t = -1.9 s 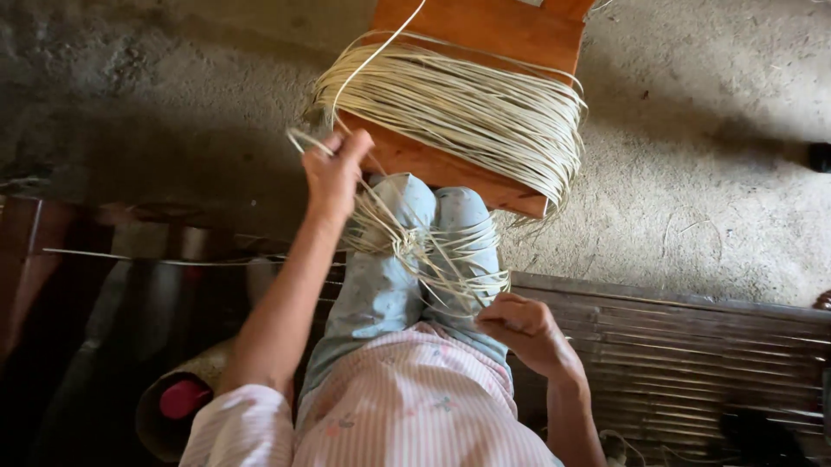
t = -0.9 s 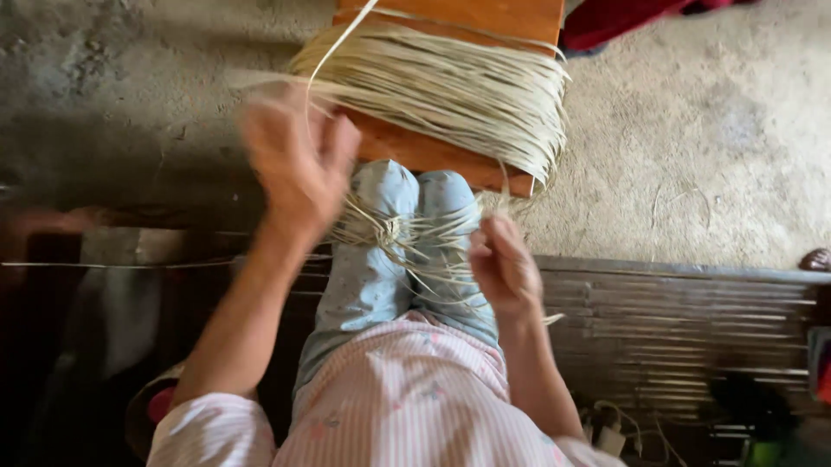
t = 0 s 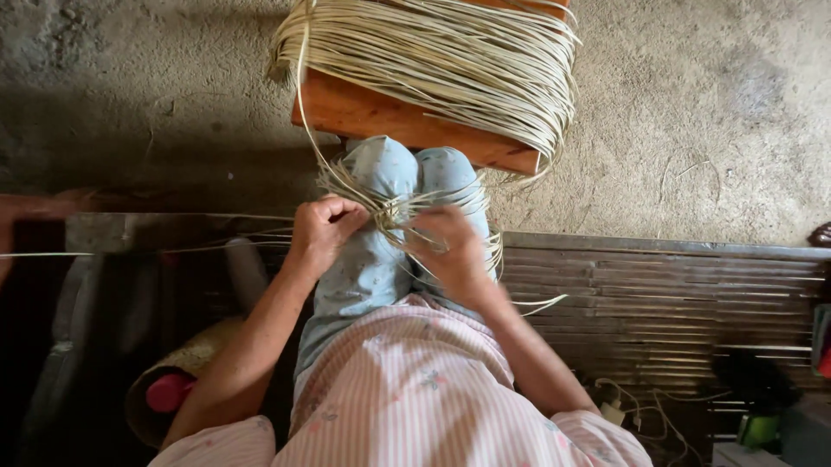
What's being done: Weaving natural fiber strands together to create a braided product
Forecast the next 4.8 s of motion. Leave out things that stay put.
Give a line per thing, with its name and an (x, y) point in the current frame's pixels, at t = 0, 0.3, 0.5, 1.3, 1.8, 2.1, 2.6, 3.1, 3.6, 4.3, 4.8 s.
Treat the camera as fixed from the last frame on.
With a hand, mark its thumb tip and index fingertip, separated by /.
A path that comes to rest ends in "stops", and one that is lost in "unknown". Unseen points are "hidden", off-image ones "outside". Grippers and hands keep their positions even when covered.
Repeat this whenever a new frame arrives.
left hand: (367, 217)/(365, 218) (371, 222)/(368, 221) (372, 221)/(370, 220) (371, 220)/(371, 218) (377, 220)/(374, 221) (376, 217)/(375, 217) (381, 219)/(380, 223) (381, 221)/(379, 223) (381, 217)/(377, 219) (385, 228)/(385, 223) (388, 223)/(385, 221)
right hand: (414, 232)/(411, 222) (389, 244)/(379, 235) (389, 248)/(383, 240) (386, 211)/(378, 208) (373, 215)/(371, 209) (378, 234)/(376, 229) (376, 266)/(379, 254) (390, 237)/(401, 252) (394, 243)/(390, 242) (386, 218)/(400, 215) (385, 224)/(397, 222)

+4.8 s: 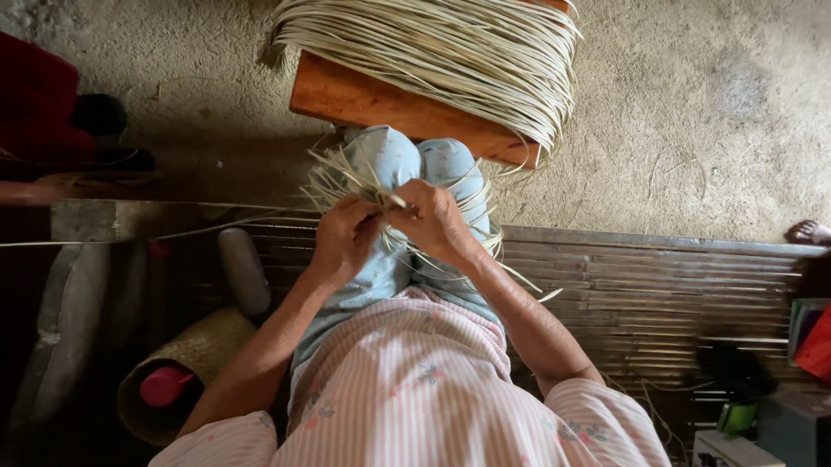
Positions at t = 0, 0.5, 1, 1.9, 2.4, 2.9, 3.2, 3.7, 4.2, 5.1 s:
partly woven fiber braid with loose ends: (386, 204) (395, 217) (396, 209) (394, 215) (393, 214) (397, 216) (394, 217) (396, 213) (401, 217) (415, 219)
single pale fiber strand: hidden hidden hidden hidden hidden hidden hidden hidden (478, 96) (510, 179)
left hand: (388, 218)/(385, 215) (383, 215)/(379, 218) (386, 219)/(376, 221) (387, 219)/(386, 219) (383, 218)/(379, 218) (387, 217)/(377, 200) (351, 161)/(354, 166) (369, 219)/(357, 220) (373, 212)/(366, 218) (399, 234)/(394, 228)
right hand: (385, 218)/(397, 217) (410, 232)/(419, 232) (391, 240)/(405, 245) (400, 215)/(409, 220) (470, 232)/(468, 238) (419, 272)/(416, 247) (402, 251)/(387, 238) (396, 250)/(386, 235) (454, 112)/(457, 105) (652, 129)/(653, 143)

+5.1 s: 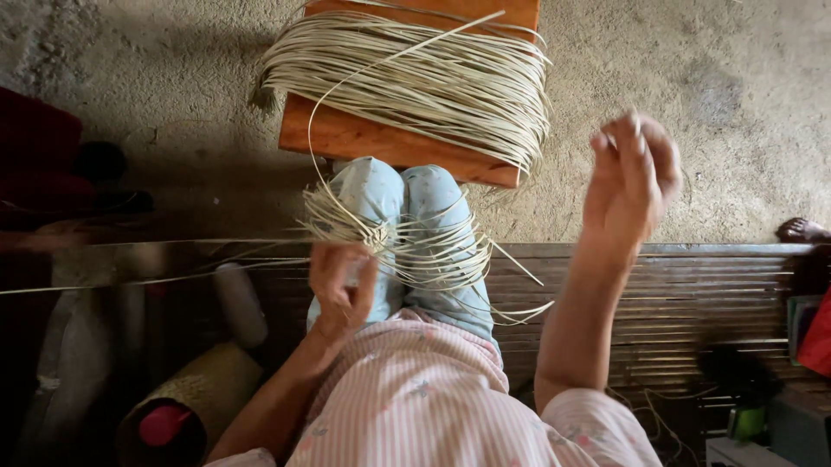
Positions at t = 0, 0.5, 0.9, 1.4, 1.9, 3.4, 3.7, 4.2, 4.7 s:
single pale fiber strand: (480, 195) (404, 232) (403, 212) (399, 210) (402, 178) (487, 209) (492, 207) hidden hidden
left hand: (379, 255)/(374, 250) (401, 223)/(403, 218) (302, 106)/(300, 116) (261, 87)/(253, 89) (354, 161)/(353, 148) (361, 240)/(358, 236) stops
right hand: (610, 136)/(612, 150) (418, 299)/(413, 293) (497, 315)/(496, 310) (535, 336)/(530, 332) (466, 228)/(464, 228) (377, 256)/(378, 252) (382, 255)/(382, 255) (361, 229)/(356, 222) (367, 230)/(357, 229)

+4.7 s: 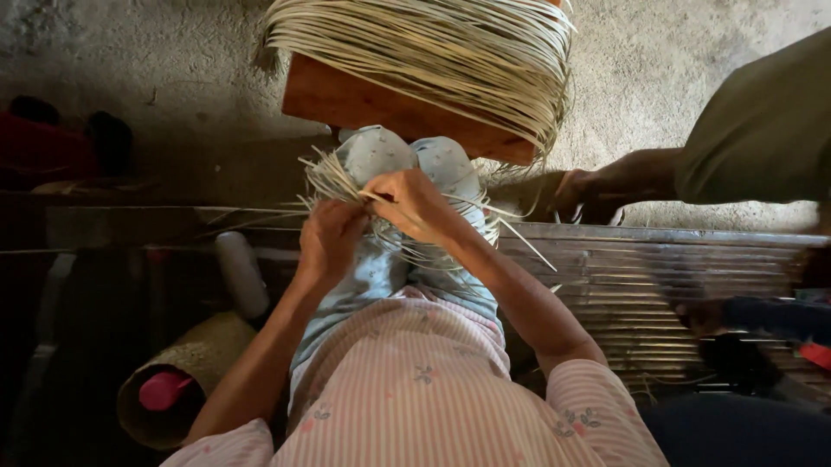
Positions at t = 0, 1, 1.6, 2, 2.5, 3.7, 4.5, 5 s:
partly woven fiber braid with loose ends: (379, 215) (391, 225) (390, 223) (393, 219) (385, 215) (390, 196) (378, 197) (377, 200)
left hand: (369, 218)/(366, 214) (375, 228)/(370, 227) (369, 207)/(365, 216) (375, 218)/(371, 212) (376, 211)/(372, 216) (375, 210)/(364, 202) (378, 208)/(367, 201) (386, 209)/(374, 207)
right hand: (374, 209)/(363, 207) (413, 136)/(416, 127) (496, 215)/(505, 191) (415, 199)/(413, 187) (389, 222)/(394, 222) (397, 218)/(397, 221) (372, 193)/(371, 192) (361, 190)/(366, 190)

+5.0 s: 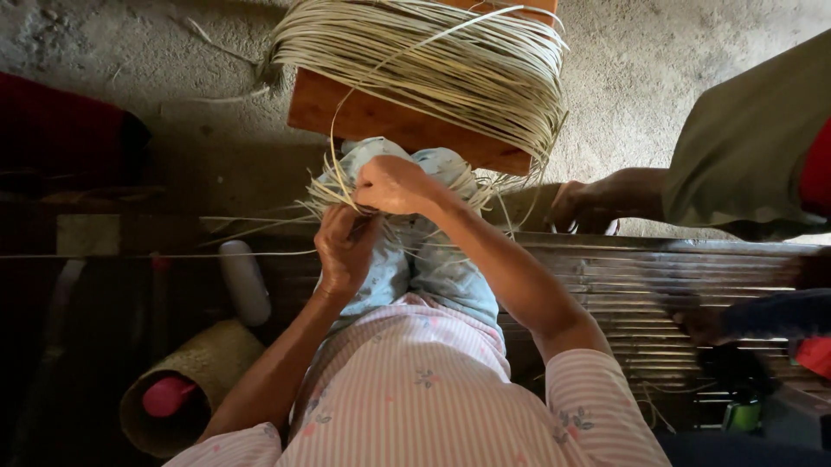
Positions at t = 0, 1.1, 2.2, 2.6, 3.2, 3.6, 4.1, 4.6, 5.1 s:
left hand: (383, 216)/(371, 214) (382, 215)/(362, 191) (376, 218)/(362, 210) (381, 216)/(370, 211) (381, 215)/(373, 213) (383, 217)/(374, 213) (382, 218)/(372, 214) (383, 216)/(373, 213) (344, 222)/(339, 220)
right hand: (358, 198)/(363, 198) (369, 195)/(373, 197) (385, 184)/(401, 194) (373, 202)/(384, 194) (378, 188)/(377, 188) (377, 200)/(382, 196) (401, 194)/(411, 189) (387, 194)/(400, 209) (317, 224)/(323, 216)

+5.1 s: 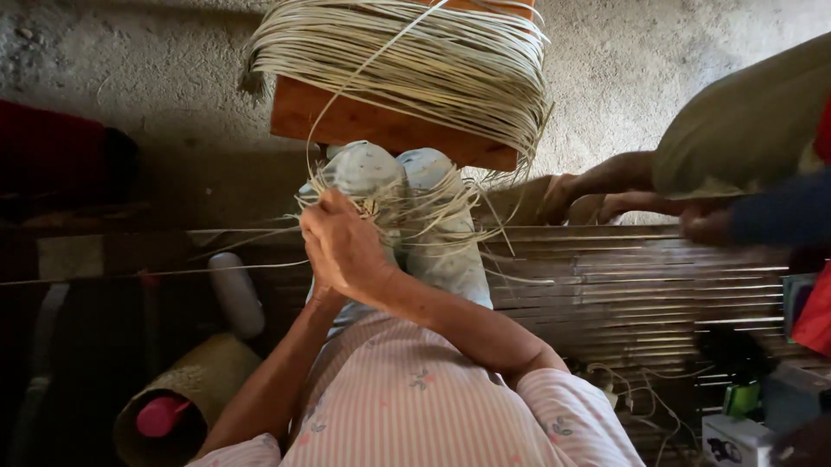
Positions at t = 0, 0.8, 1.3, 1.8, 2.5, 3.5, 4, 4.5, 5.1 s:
partly woven fiber braid with loose ends: (374, 211) (376, 209) (370, 211) (362, 219) stops
left hand: (335, 226)/(330, 224) (352, 213)/(339, 213) (363, 217)/(357, 212) (340, 236)/(336, 244) (346, 229)/(333, 234) (353, 233)/(342, 235) (350, 237)/(343, 236) (339, 234)/(341, 227) (349, 225)/(342, 227)
right hand: (306, 230)/(312, 222) (269, 237)/(261, 229) (272, 411)/(172, 361) (362, 242)/(364, 234) (361, 243)/(359, 236) (360, 236)/(362, 237) (361, 234)/(364, 236) (362, 242)/(351, 223) (356, 232)/(351, 221)

